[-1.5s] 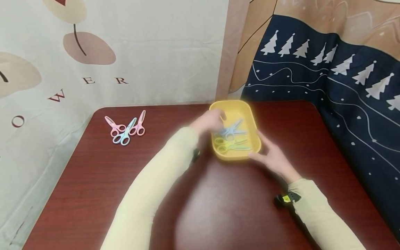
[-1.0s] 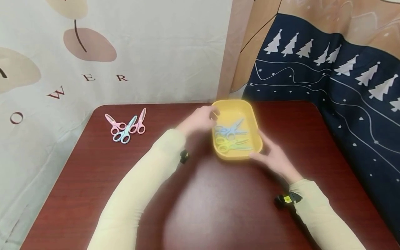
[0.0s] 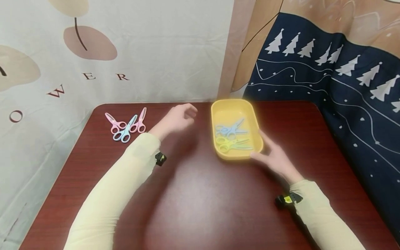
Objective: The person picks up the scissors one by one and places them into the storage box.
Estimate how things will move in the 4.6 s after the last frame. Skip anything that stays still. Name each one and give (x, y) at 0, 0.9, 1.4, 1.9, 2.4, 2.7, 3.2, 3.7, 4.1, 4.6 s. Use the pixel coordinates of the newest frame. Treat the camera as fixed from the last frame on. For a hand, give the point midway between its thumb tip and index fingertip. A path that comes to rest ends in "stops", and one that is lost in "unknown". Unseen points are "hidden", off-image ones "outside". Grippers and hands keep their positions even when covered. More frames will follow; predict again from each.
left hand: (189, 116) (162, 115) (149, 116) (139, 117) (135, 119) (134, 121) (132, 123) (133, 125) stops

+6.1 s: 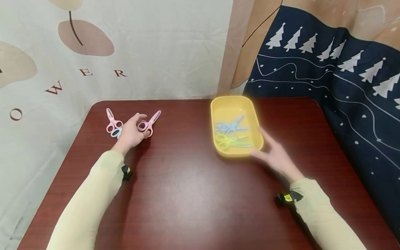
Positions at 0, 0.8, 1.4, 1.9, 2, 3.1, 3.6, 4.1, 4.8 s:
pink scissors: (149, 124) (152, 124) (157, 122) (163, 121) (164, 121) (182, 116) (191, 114) (202, 112) (211, 110)
left hand: (141, 125) (143, 124) (147, 123) (154, 122) (155, 122) (172, 117) (182, 115) (193, 112) (203, 110)

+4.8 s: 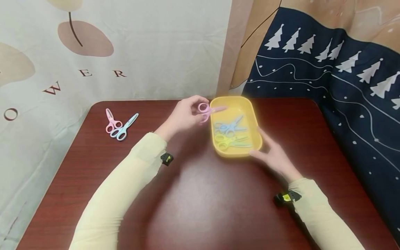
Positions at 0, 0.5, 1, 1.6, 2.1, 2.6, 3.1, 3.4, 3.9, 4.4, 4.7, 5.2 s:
pink scissors: (210, 110) (218, 111) (223, 111) (227, 113) (228, 116) (230, 118) (231, 122) (244, 133) stops
left hand: (202, 110) (210, 110) (217, 110) (221, 112) (221, 114) (223, 116) (220, 118) (219, 118) (219, 118) (218, 119) (214, 122) (202, 123)

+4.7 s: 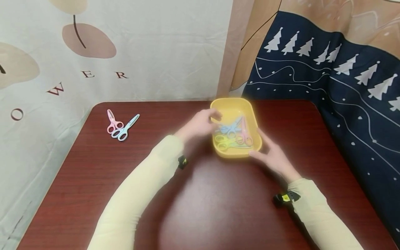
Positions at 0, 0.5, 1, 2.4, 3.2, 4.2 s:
left hand: (215, 123) (202, 124) (189, 121) (145, 118) (123, 125) (118, 131)

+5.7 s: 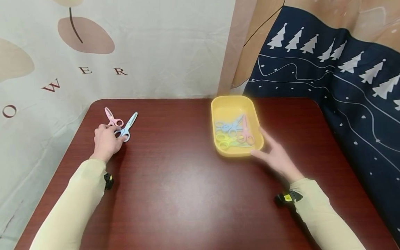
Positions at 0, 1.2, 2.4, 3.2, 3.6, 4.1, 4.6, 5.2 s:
light blue scissors: (126, 129) (160, 132) (183, 131) (186, 130) (187, 131) (187, 129) (187, 126) (190, 118)
left hand: (117, 134) (150, 135) (174, 134) (177, 136) (178, 134) (178, 132) (178, 129) (183, 120)

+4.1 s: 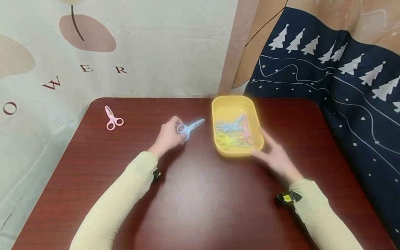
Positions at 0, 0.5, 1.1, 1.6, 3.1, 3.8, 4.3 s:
light blue scissors: (189, 128) (189, 125) (193, 117) (202, 111) (227, 109) (233, 108) (232, 113)
left hand: (179, 132) (179, 128) (183, 119) (192, 113) (216, 110) (225, 110) (225, 112)

